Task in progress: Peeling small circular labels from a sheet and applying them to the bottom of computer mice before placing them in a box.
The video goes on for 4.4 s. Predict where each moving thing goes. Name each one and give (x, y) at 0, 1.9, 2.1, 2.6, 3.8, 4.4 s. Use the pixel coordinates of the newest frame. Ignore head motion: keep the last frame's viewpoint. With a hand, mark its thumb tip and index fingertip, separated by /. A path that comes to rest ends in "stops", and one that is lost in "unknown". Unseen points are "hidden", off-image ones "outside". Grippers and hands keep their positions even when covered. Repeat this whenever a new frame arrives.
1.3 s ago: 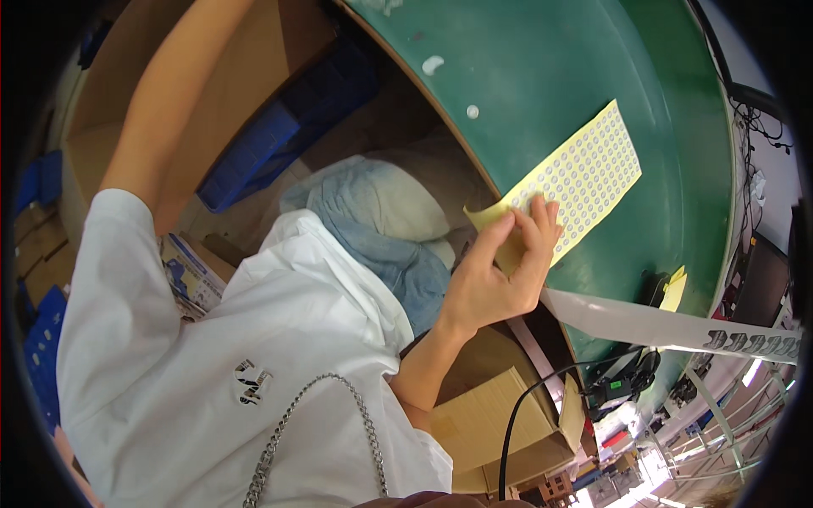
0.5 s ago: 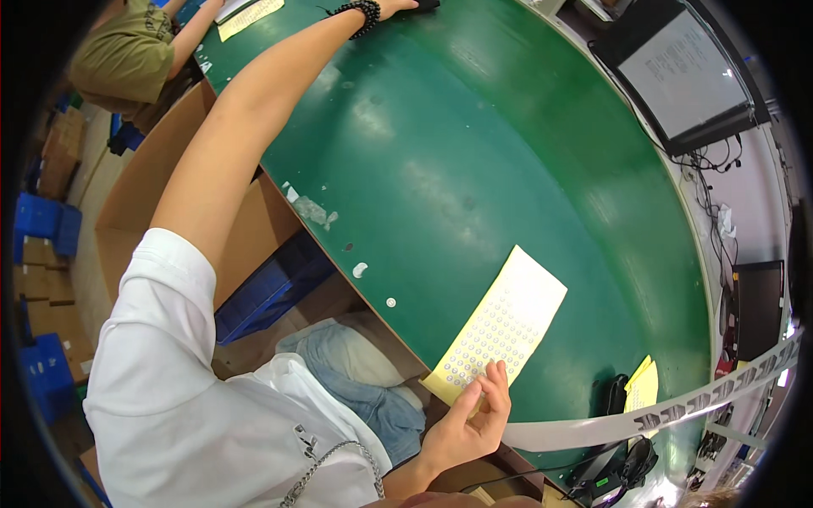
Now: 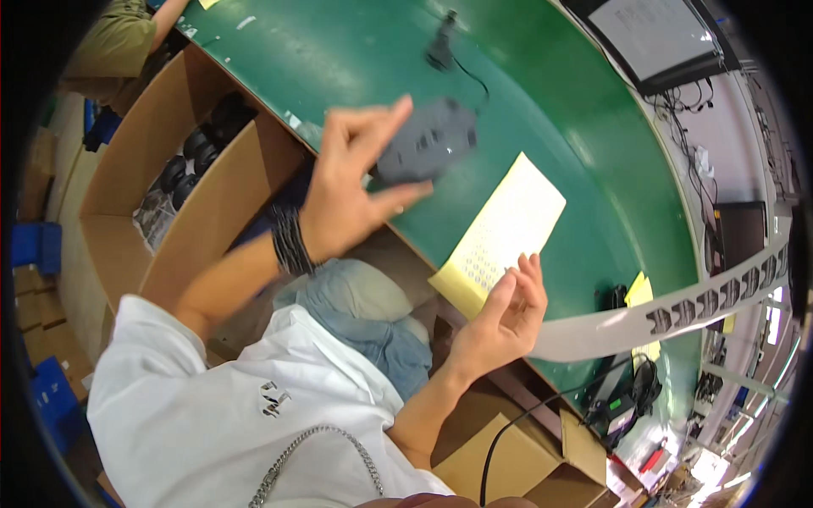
black wired mouse: (426, 142) (469, 248) (469, 250) stops
black product label: (659, 320) (659, 320) (659, 320) (651, 298) (489, 248) (488, 246)
left hand: (418, 187)/(416, 106) (457, 280)/(455, 228) (458, 281)/(458, 230) (456, 280)/(457, 231) (463, 289)/(462, 240) (461, 287)/(464, 241)
right hand: (503, 279)/(513, 273) (655, 309)/(684, 313) (656, 314)/(677, 316) (643, 310)/(657, 314) (492, 264)/(540, 251) (490, 264)/(535, 252)

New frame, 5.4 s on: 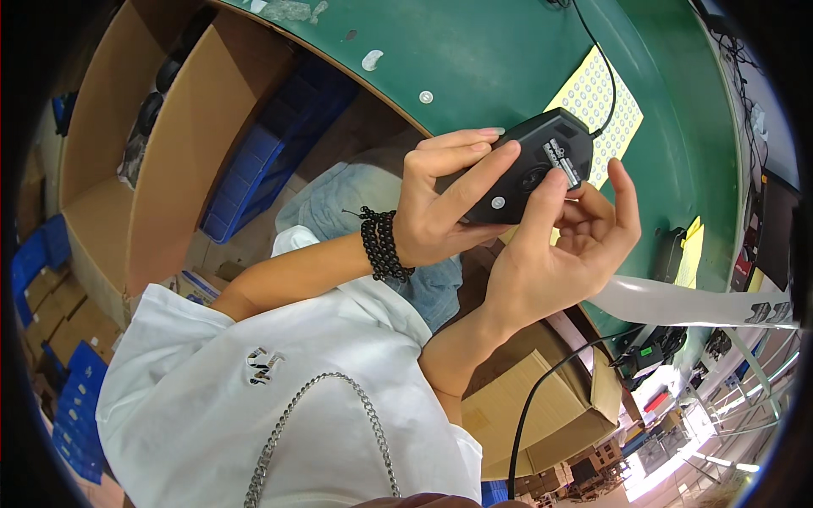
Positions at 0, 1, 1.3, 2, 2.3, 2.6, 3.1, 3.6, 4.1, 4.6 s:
black wired mouse: (531, 171) (386, 161) (444, 312) (568, 419) (568, 398) (569, 397) hidden hidden hidden hidden
black product label: (764, 328) (764, 328) (764, 328) (764, 328) (764, 328) (764, 328) (764, 328) (764, 328) (764, 328) (724, 326)
left hand: (509, 211)/(519, 152) (280, 150)/(403, 112) (377, 254)/(414, 256) (434, 291)/(439, 294) (411, 244)/(417, 247) (423, 251)/(427, 252) (423, 266)/(427, 264) (422, 254)/(426, 252) (429, 254)/(432, 249) (434, 250)/(437, 246)
right hand: (556, 176)/(613, 163) (560, 118)/(640, 94) (483, 390)/(504, 318) (575, 431)/(571, 420) (584, 404)/(578, 398) (585, 408)/(578, 404) (453, 468)/(438, 463) (719, 339)/(744, 355) (747, 294)/(772, 299) (698, 309)/(697, 322)

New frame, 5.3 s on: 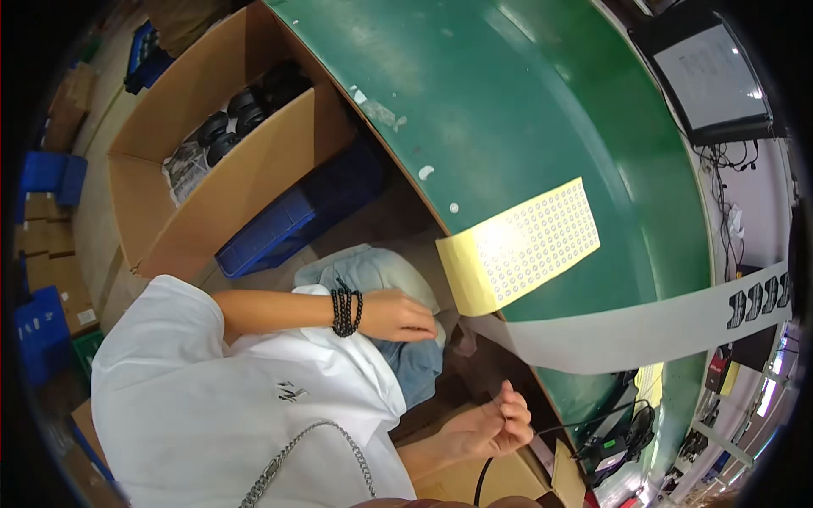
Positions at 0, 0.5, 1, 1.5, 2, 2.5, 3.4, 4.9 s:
black product label: (572, 391) (502, 393) (432, 327) (434, 317) (436, 311) stops
left hand: (428, 335)/(429, 334) (433, 437)/(444, 439) (455, 333)/(455, 319) (433, 322)/(427, 312) (424, 312)/(420, 301) (418, 311)/(418, 299) (437, 314)/(434, 311) (486, 483)/(443, 486)
right hand: (499, 416)/(504, 423) (505, 400)/(505, 398) (448, 333)/(452, 328) (447, 325)/(448, 316) (449, 322)/(452, 309) (450, 321)/(454, 308) (440, 322)/(450, 315) (439, 321)/(450, 310)

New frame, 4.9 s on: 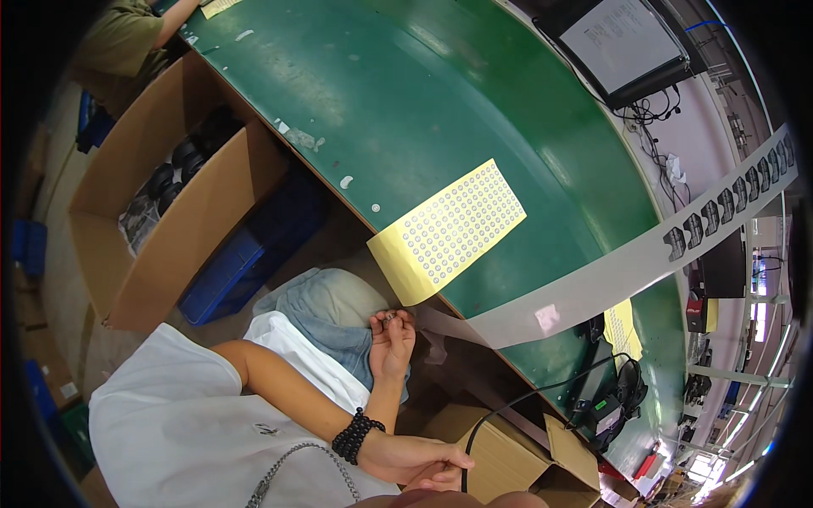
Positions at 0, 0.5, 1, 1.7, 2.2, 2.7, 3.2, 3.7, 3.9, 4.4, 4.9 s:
black wired mouse: outside outside outside outside outside outside (368, 25) (384, 138) (437, 245) (442, 275) (452, 281)
black product label: (390, 315) (390, 315) (391, 314) (389, 313) (394, 312) (391, 315) (382, 334) (372, 357) (406, 364) (456, 257) (453, 257)
left hand: (472, 463)/(429, 474) (472, 465)/(432, 479) (467, 452)/(434, 471) (423, 425)/(409, 429) (386, 430)/(385, 428) (375, 6)/outside outside (381, 176)/(369, 100) (422, 279)/(404, 210) (433, 297)/(413, 245) (432, 296)/(416, 247)
right hand: (392, 324)/(401, 311) (388, 325)/(401, 308) (385, 326)/(401, 308) (387, 327)/(401, 311) (395, 328)/(401, 311) (395, 328)/(402, 308) (387, 327)/(402, 309) (377, 362)/(385, 352) (407, 368)/(423, 359) (459, 270)/(493, 253) (456, 267)/(490, 246)

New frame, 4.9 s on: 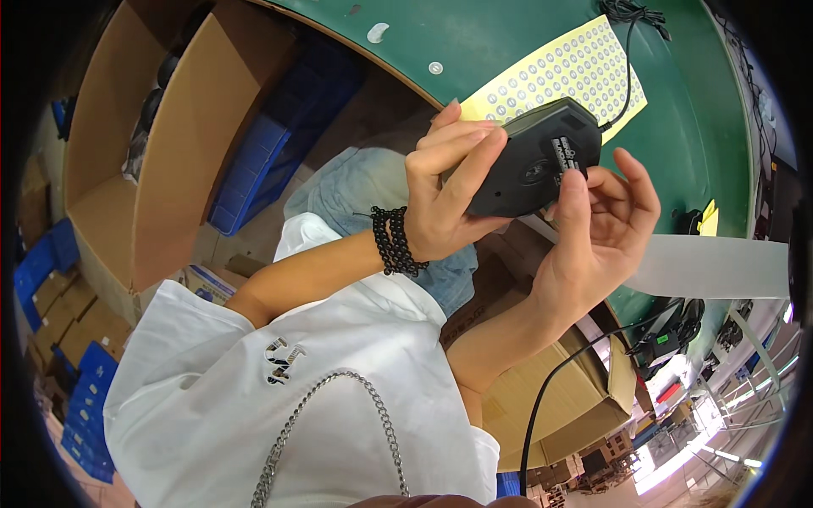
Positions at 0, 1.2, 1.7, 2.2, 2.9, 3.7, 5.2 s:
black wired mouse: (533, 160) (533, 162) (535, 160) (535, 162) (537, 160) (533, 148) (505, 125)
black product label: (565, 156) (565, 154) (566, 154) (568, 154) (568, 150) (560, 133) (536, 108)
left hand: (521, 198)/(510, 135) (519, 200)/(514, 139) (518, 195)/(512, 137) (516, 196)/(519, 139) (520, 199)/(513, 137) (518, 196)/(480, 103) (500, 170)/(464, 82)
right hand: (572, 175)/(621, 152) (572, 169)/(626, 148) (577, 168)/(628, 147) (576, 168)/(630, 148) (576, 164)/(628, 143) (566, 219)/(610, 214) (521, 194)/(534, 178)

